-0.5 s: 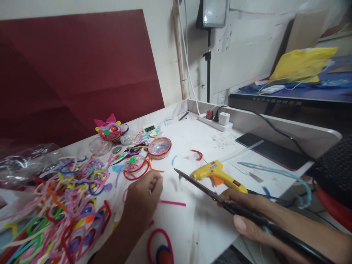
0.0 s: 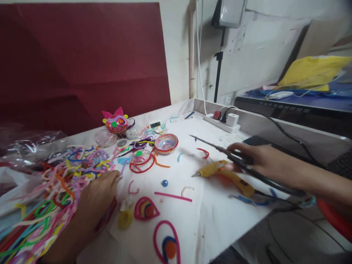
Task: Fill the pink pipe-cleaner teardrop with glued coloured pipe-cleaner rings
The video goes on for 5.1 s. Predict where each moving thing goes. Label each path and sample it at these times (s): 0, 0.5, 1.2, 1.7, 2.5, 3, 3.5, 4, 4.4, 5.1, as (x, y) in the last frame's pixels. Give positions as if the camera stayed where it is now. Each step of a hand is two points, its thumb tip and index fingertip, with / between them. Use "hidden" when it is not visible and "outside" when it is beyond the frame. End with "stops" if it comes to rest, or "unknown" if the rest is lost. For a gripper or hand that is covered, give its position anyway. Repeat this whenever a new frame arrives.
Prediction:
black scissors: (234, 157) (222, 146) (226, 149) stops
short cream pipe-cleaner piece: (186, 188) (186, 188) (186, 201) (174, 231) (168, 221) (168, 221) (170, 219) (171, 217) (171, 220) (167, 230)
left hand: (115, 178)/(120, 180) (123, 184)/(126, 185) (160, 209)/(164, 210) (175, 235)/(166, 251) (165, 225)/(170, 235) (161, 225)/(168, 227) (167, 226)/(168, 233) (163, 224)/(169, 229) (162, 226)/(168, 231) (162, 240)/(162, 249)
right hand: (226, 162)/(225, 156) (220, 148)/(220, 142) (191, 208)/(186, 205) (186, 239)/(181, 244) (172, 221)/(172, 234) (174, 226)/(170, 234) (175, 221)/(176, 230) (178, 220)/(180, 231) (178, 223)/(176, 233) (179, 231)/(181, 246)

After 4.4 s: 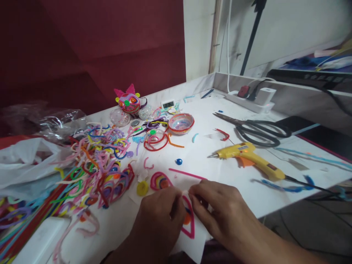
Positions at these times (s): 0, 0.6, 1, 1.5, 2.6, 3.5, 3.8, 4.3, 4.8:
short cream pipe-cleaner piece: (185, 193) (180, 200) (180, 205) (180, 206) (182, 206) (179, 205) (179, 206) (179, 206) (159, 173)
left hand: (177, 196)/(183, 202) (176, 208)/(176, 215) (177, 214)/(179, 220) (172, 217)/(176, 223) (175, 214)/(186, 211) (173, 216)/(182, 207) (174, 217)/(182, 210) (176, 209)/(179, 216) (154, 175)/(154, 177)
right hand: (193, 195)/(190, 204) (192, 202)/(194, 215) (190, 202)/(196, 214) (192, 206)/(196, 212) (193, 208)/(193, 222) (192, 207)/(194, 212) (191, 207)/(192, 211) (188, 209)/(189, 217) (268, 144)/(263, 138)

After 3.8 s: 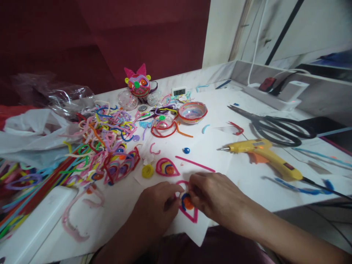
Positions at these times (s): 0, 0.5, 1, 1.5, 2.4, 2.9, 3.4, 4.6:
yellow hot glue gun: (260, 152) (260, 152) (260, 152) (260, 152) hidden hidden (249, 198) (235, 192)
short cream pipe-cleaner piece: (183, 191) (184, 191) (167, 156) (166, 149) (175, 160) (177, 163) (179, 165) (180, 166)
left hand: (177, 200)/(185, 195) (181, 193)/(183, 200) (163, 158)/(161, 160) (163, 150)/(162, 154) (170, 159)/(171, 163) (171, 161)/(173, 165) (173, 165)/(175, 170) (174, 167)/(176, 171)
right hand: (195, 193)/(195, 197) (193, 194)/(193, 201) (292, 140)/(285, 134) (274, 135)/(275, 140) unknown

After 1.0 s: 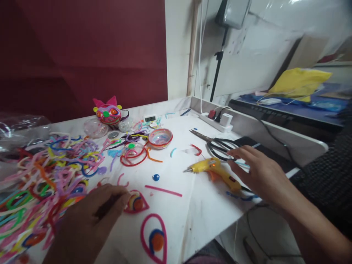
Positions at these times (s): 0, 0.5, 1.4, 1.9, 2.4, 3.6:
yellow hot glue gun: (213, 169) (213, 169) hidden hidden (214, 220) (203, 218)
short cream pipe-cleaner piece: (133, 193) (134, 182) (143, 194) (145, 197) (146, 200) (148, 200)
left hand: (127, 196)/(127, 198) (130, 185)/(130, 189) (137, 194)/(139, 199) (138, 196)/(141, 201) (140, 201)/(143, 206) (142, 202)/(144, 207)
right hand: (229, 161)/(226, 156) (221, 156)/(223, 159) unknown

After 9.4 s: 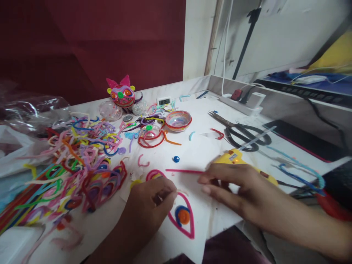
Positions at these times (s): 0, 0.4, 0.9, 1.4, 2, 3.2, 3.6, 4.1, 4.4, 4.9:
short cream pipe-cleaner piece: (180, 191) (181, 196) (178, 204) (179, 205) (179, 205) (178, 207) (178, 207) (178, 208) stops
left hand: (174, 193)/(176, 199) (174, 198)/(179, 201) (171, 202)/(175, 211) (170, 206)/(172, 217) (171, 208)/(179, 210) (169, 214)/(183, 215) (171, 211)/(182, 215) (173, 208)/(180, 219) (173, 209)/(186, 214) (174, 209)/(179, 220)
right hand: (205, 188)/(202, 190) (193, 197)/(190, 204) (189, 202)/(194, 213) (188, 204)/(191, 211) (190, 202)/(187, 212) (191, 208)/(185, 216) (187, 207)/(184, 214) (190, 207)/(188, 215) (194, 204)/(194, 217) (184, 221)/(178, 204)

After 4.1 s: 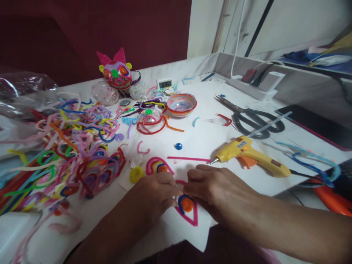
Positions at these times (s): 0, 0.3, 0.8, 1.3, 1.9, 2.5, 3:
left hand: (173, 195)/(181, 206) (174, 197)/(187, 201) (174, 197)/(181, 207) (174, 198)/(182, 206) (174, 196)/(181, 203) (173, 199)/(181, 202) (173, 203)/(170, 214)
right hand: (192, 194)/(189, 202) (196, 192)/(197, 205) (186, 209)/(180, 192) (191, 225)/(181, 220) (199, 224)/(187, 225) (253, 185)/(245, 175) (259, 163)/(255, 157)

